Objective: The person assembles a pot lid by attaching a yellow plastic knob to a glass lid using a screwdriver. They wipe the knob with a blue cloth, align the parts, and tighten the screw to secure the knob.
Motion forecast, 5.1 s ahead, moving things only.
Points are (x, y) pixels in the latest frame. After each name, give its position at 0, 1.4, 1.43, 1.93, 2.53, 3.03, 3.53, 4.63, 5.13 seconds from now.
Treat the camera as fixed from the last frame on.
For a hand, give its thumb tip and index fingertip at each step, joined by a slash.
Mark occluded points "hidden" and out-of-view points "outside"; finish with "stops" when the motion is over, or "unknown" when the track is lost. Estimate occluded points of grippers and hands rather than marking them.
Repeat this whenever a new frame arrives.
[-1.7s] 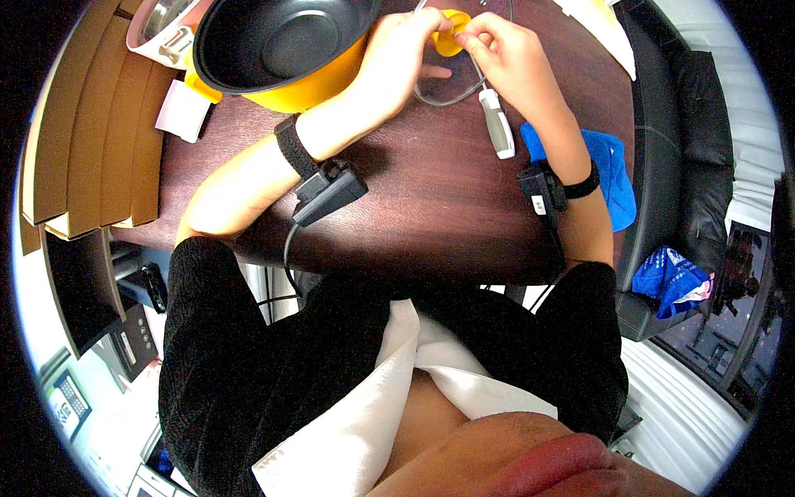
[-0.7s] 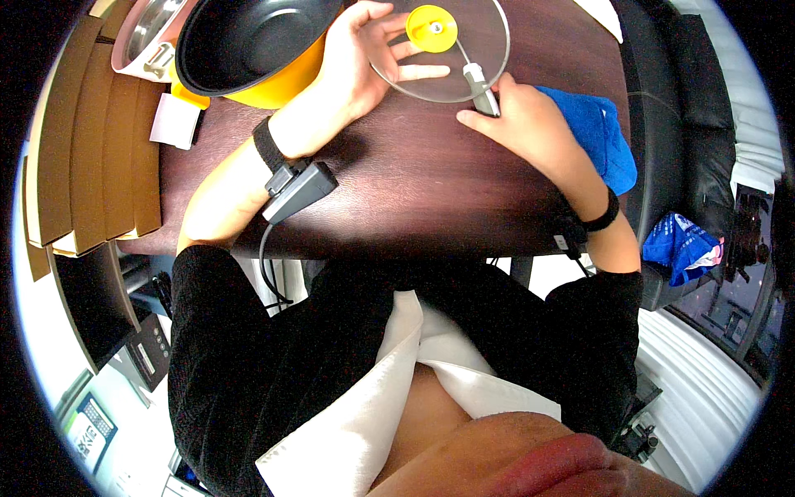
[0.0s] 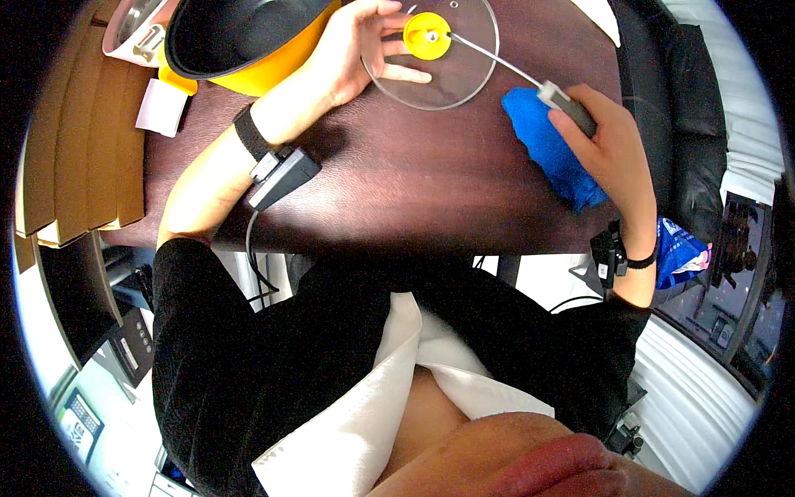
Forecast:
glass pot lid: (430, 42) (426, 42) (425, 42) (442, 28) (443, 28) (439, 30) (440, 31) (445, 45) (421, 53)
yellow plastic knob: (427, 36) (421, 34) (420, 33) (434, 18) (433, 19) (431, 19) (431, 20) (442, 31) (412, 37)
gray and white screwdriver: (544, 89) (525, 85) (524, 86) (512, 104) (501, 118) (510, 110) (508, 111) (516, 114) (546, 77)
small metal screw: (431, 36) (430, 35) (430, 35) (439, 30) (440, 30) (437, 30) (437, 31) (492, 140) (492, 140)
left hand: outside/(425, 16) outside/(422, 14) outside/(423, 13) (422, 30)/(440, 10) (420, 39)/(441, 8) (412, 35)/(434, 5) (417, 41)/(437, 9) (429, 47)/outside (393, 23)/(416, 14)
right hand: (558, 115)/(568, 103) (538, 108)/(543, 81) (536, 109)/(541, 82) (516, 131)/(521, 118) (507, 137)/(493, 144) (516, 128)/(519, 125) (514, 129)/(516, 122) (522, 134)/(533, 124) (550, 87)/(551, 90)

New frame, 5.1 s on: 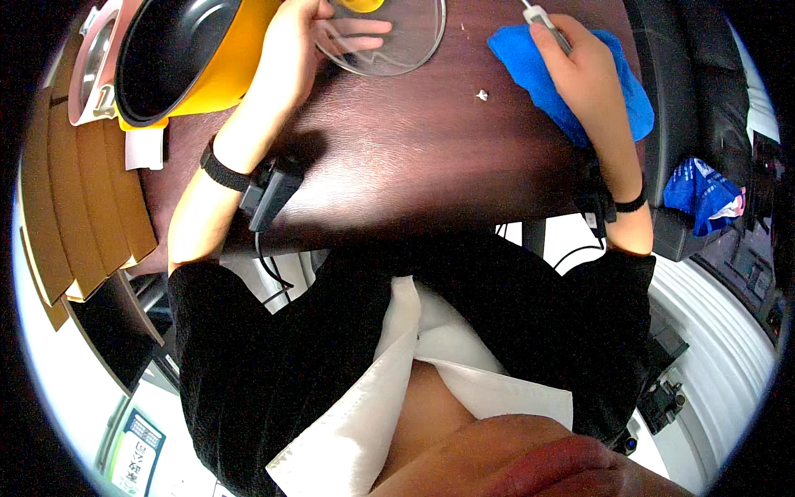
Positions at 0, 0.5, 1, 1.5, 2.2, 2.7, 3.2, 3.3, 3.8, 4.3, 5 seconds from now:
glass pot lid: (376, 17) (380, 17) (378, 11) (379, 3) (394, 9) (396, 9) (397, 13) (392, 16) (387, 19) (386, 18) (413, 8)
yellow plastic knob: (360, 4) (361, 6) (362, 0) outside outside outside outside outside outside outside outside
gray and white screwdriver: (533, 12) (527, 14) outside stops
small metal screw: (482, 94) (482, 94) (481, 103) (449, 63) (398, 11) (402, 8) (405, 13) (402, 16) (398, 17) outside hidden
left hand: outside outside outside (327, 2)/outside outside (350, 9)/outside (351, 11)/outside (350, 8)/outside (345, 7)/outside (340, 4)/outside outside
right hand: (538, 23)/(543, 26) (517, 16)/outside (494, 103)/(495, 91) (486, 83)/(498, 75) (406, 17)/(409, 11) (406, 13)/(418, 6) (405, 17)/(418, 11) (404, 19)/(416, 14) (405, 20)/(419, 15) outside outside

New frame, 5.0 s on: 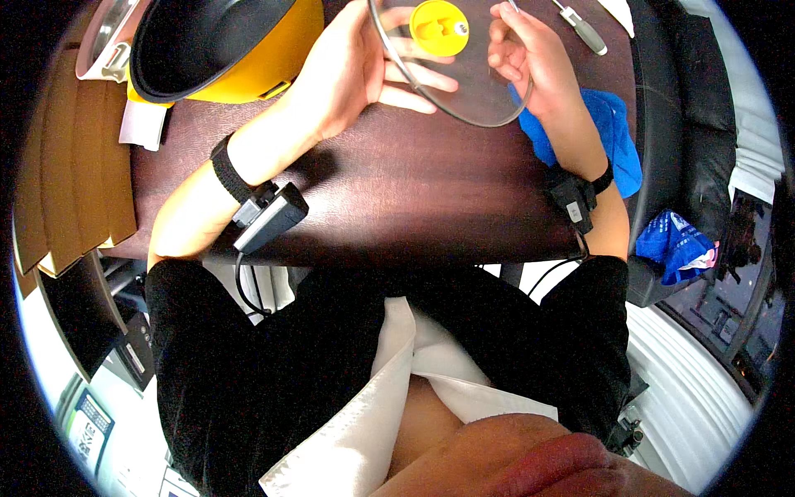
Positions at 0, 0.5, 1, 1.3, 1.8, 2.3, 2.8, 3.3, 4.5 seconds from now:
glass pot lid: (450, 45) (450, 46) (448, 44) (447, 44) (447, 46) (445, 47) (440, 39) (441, 47) (445, 60)
yellow plastic knob: (439, 27) (448, 34) (448, 32) (445, 32) (445, 34) (444, 36) (438, 29) (441, 35) (440, 48)
left hand: outside/(437, 20) outside/(448, 26) outside/(449, 28) outside/(455, 26) outside/(452, 30) (410, 27)/(448, 27) (396, 27)/(440, 25) (408, 31)/(446, 27) (412, 39)/(441, 44)
right hand: (504, 10)/(485, 16) (503, 12)/(484, 17) (505, 12)/(486, 17) (506, 11)/(487, 16) (510, 10)/(490, 16) (509, 11)/(490, 15) (492, 20)/(498, 9) (464, 42)/(469, 34) (458, 53)/(466, 46)

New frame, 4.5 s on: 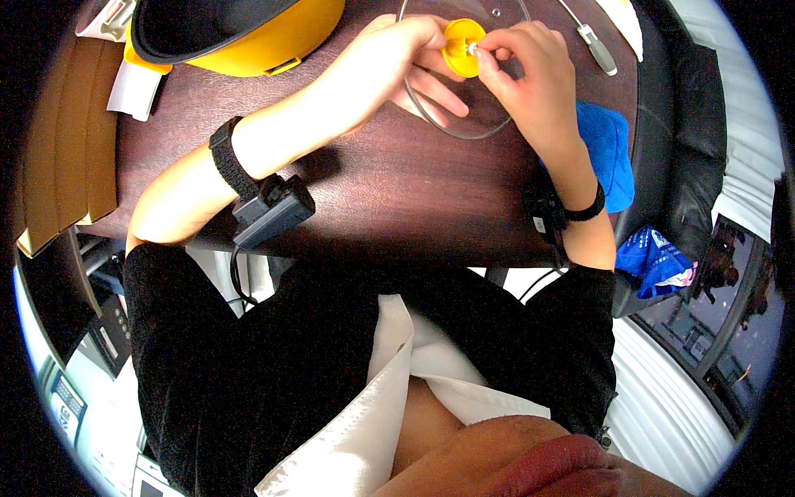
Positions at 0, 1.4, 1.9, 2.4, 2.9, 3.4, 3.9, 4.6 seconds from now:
yellow plastic knob: (463, 47) (454, 60) (454, 62) (455, 62) (455, 61) (456, 58) stops
small metal screw: (472, 48) (462, 61) stops
left hand: (439, 34)/(462, 43) (442, 35)/(451, 56) (444, 39)/(454, 55) (442, 34)/(450, 54) (433, 34)/(452, 51) (429, 29)/(455, 51) (427, 32)/(460, 54) (430, 32)/(466, 55)
right hand: (479, 55)/(489, 49) (466, 65)/(478, 62) (464, 64)/(477, 59) (473, 64)/(479, 63) (473, 59)/(480, 57) (472, 63)/(479, 59) (472, 63)/(478, 59) (477, 63)/(486, 53)

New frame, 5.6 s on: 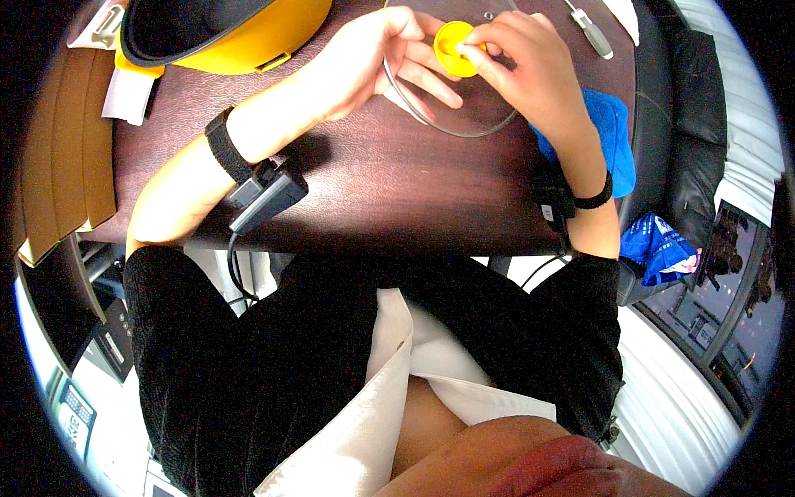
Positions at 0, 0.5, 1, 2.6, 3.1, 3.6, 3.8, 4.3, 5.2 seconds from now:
glass pot lid: (460, 60) (460, 59) (457, 57) (482, 37) (509, 46) (459, 25) (454, 15) (458, 18) (418, 35)
yellow plastic knob: (456, 48) (456, 48) (454, 44) (469, 30) (485, 11) (458, 14) (455, 5) (457, 12) (418, 29)
gray and white screwdriver: (583, 20) (583, 20) (583, 20) (583, 20) (583, 20) (588, 21) (586, 25) (579, 15) (557, 119)
small metal screw: (461, 48) (461, 47) (459, 44) (473, 36) (470, 27) (466, 14) (462, 6) (460, 10) (424, 31)
left hand: (421, 23)/(460, 41) (420, 24)/(459, 40) (420, 21)/(459, 39) (438, 56)/(469, 11) (444, 78)/(497, 16) (418, 0)/outside outside outside (363, 49)/(403, 4)
right hand: (470, 54)/(482, 47) (472, 55)/(481, 47) (473, 54)/(481, 44) (479, 39)/(478, 44) (481, 36)/(474, 44) (591, 11)/(586, 19) (594, 32)/(618, 27) (581, 32)/(596, 25) (570, 142)/(581, 122)

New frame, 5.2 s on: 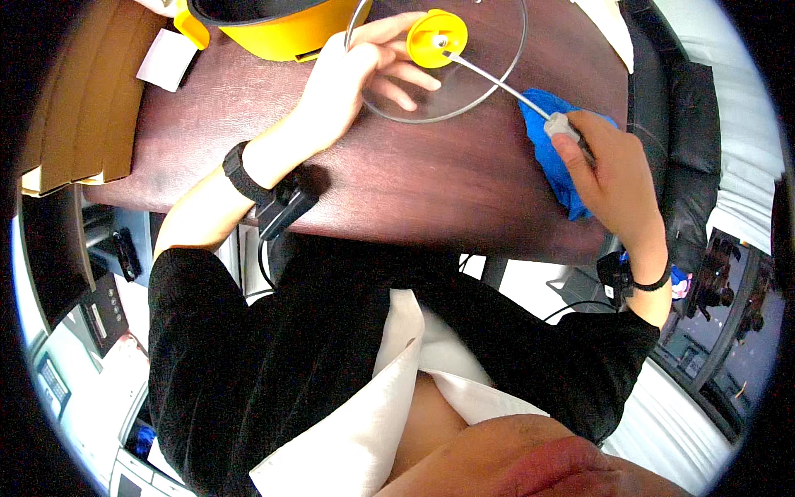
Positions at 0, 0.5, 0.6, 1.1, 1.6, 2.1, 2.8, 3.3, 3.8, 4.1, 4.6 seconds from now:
glass pot lid: (436, 43) (432, 35) (430, 34) (432, 34) (430, 32) (429, 27) (430, 31) (426, 22) (424, 20) (427, 23) (430, 23)
yellow plastic knob: (436, 39) (429, 31) (428, 30) (429, 31) (426, 30) (424, 24) (425, 26) (422, 15) (420, 14) (424, 19) (425, 19)
gray and white screwdriver: (547, 117) (525, 116) (526, 119) (525, 117) (522, 118) (517, 116) (530, 110) (488, 131) (526, 108) stops
small metal screw: (441, 41) (434, 36) (431, 35) (434, 37) (431, 36) (429, 30) (430, 31) (428, 19) (425, 17) (429, 23) (428, 27)
left hand: (392, 48)/(425, 19) (384, 55)/(413, 13) (384, 55)/(411, 12) (384, 61)/(410, 13) (380, 62)/(410, 14) (364, 66)/(406, 13) (392, 54)/(407, 8) (389, 49)/(403, 1) (387, 42)/outside (389, 47)/(403, 2) (391, 52)/(409, 4)
right hand: (558, 137)/(568, 123) (534, 138)/(544, 130) (534, 139)/(543, 130) (531, 138)/(541, 131) (528, 139)/(539, 136) (519, 136)/(532, 133) (533, 125)/(544, 129) (507, 130)/(476, 166) (528, 128)/(544, 118) (526, 130)/(541, 120) (523, 132)/(538, 122)

